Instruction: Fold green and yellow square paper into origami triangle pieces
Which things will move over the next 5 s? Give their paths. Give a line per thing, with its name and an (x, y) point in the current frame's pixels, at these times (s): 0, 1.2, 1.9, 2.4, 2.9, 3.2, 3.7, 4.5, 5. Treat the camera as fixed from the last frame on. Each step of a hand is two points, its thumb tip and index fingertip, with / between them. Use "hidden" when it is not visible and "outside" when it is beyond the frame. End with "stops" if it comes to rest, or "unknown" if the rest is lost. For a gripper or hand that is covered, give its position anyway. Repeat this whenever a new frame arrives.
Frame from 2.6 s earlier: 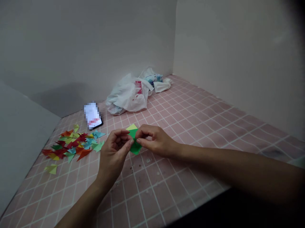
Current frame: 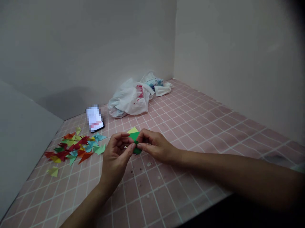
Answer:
left hand: (135, 144)/(129, 137) (128, 139)/(127, 139) (132, 142)/(131, 141) (133, 142)/(129, 135) (130, 141)/(125, 134) (134, 143)/(130, 135) (135, 143)/(134, 141) (134, 143)/(133, 141) (134, 143)/(131, 140)
right hand: (137, 146)/(140, 145) (139, 141)/(139, 141) (137, 144)/(140, 141) (138, 143)/(141, 143) (138, 143)/(141, 141) (136, 145)/(138, 145) (137, 142)/(140, 146) (138, 139)/(140, 145) (137, 145)/(137, 142)

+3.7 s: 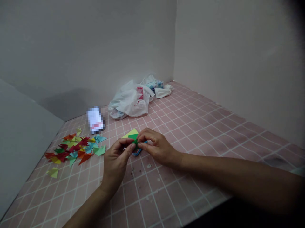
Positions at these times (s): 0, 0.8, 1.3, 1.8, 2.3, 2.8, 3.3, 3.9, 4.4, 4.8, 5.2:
green origami paper: (134, 140) (136, 143) stops
left hand: (135, 145)/(134, 142) (134, 144)/(133, 142) (134, 145)/(131, 142) (135, 145)/(133, 143) (133, 147)/(133, 149) (133, 144)/(134, 146) (134, 146)/(133, 148) (135, 146)/(134, 149) (134, 145)/(133, 149) (133, 143)/(136, 146) (136, 146)/(135, 146)

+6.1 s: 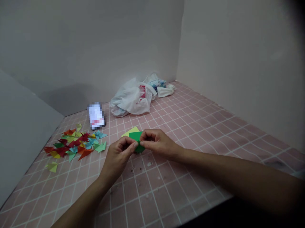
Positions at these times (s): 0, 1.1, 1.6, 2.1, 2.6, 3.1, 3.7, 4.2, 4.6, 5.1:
right hand: (140, 144)/(143, 145) (140, 145)/(142, 146) (139, 147)/(142, 148) (140, 146)/(141, 146) (138, 143)/(138, 140) (138, 145)/(143, 147) (140, 144)/(142, 145) (141, 145)/(142, 146) stops

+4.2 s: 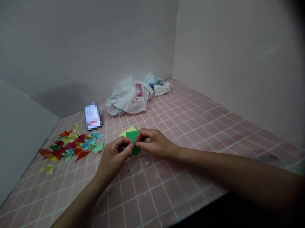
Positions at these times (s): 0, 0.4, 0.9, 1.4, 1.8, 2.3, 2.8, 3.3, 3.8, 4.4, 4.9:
left hand: (134, 144)/(133, 147) (132, 142)/(131, 145) (133, 144)/(133, 145) (135, 144)/(133, 146) (126, 137)/(127, 141) (126, 138)/(126, 139) (127, 139)/(128, 141) (129, 142)/(129, 144) (129, 141)/(129, 145) (131, 141)/(126, 135) (134, 143)/(132, 143)
right hand: (137, 144)/(139, 146) (133, 148)/(138, 149) (136, 146)/(139, 147) (135, 145)/(139, 147) (136, 137)/(138, 140) (135, 141)/(137, 145) (137, 140)/(138, 143) (131, 148)/(133, 144) (134, 144)/(135, 148) (135, 139)/(139, 141) (135, 142)/(135, 142)

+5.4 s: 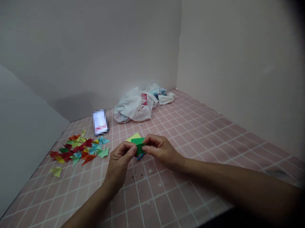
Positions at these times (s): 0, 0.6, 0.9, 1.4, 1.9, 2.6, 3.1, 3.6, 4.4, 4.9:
left hand: (136, 147)/(136, 152) (142, 149)/(138, 158) (135, 142)/(139, 151) (140, 147)/(140, 154) (134, 146)/(135, 147) (138, 150)/(139, 149) (137, 149)/(138, 150) (138, 148)/(138, 154) (140, 149)/(137, 155) (140, 148)/(139, 151)
right hand: (141, 149)/(143, 150) (142, 145)/(146, 148) (145, 137)/(150, 142) (143, 140)/(149, 144) (142, 143)/(145, 145) (142, 144)/(145, 145) (141, 145)/(145, 146) (143, 144)/(146, 147) (140, 152)/(142, 153) (142, 147)/(146, 149)

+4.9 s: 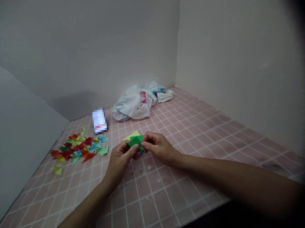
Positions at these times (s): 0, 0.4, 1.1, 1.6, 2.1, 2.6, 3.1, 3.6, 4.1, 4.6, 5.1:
left hand: (138, 145)/(138, 148) (134, 143)/(138, 153) (138, 146)/(138, 149) (137, 146)/(138, 146) (137, 146)/(136, 145) (138, 146)/(134, 138) (129, 143)/(133, 139) (130, 143)/(134, 138) (133, 143)/(136, 140) (138, 147)/(134, 143) (137, 146)/(134, 143)
right hand: (141, 144)/(145, 146) (139, 147)/(143, 149) (140, 146)/(142, 144) (140, 146)/(141, 143) (140, 146)/(138, 142) (140, 148)/(137, 145) (136, 150)/(137, 144) (136, 148)/(138, 143) (138, 144)/(139, 144) (137, 150)/(138, 146) (140, 146)/(141, 144)

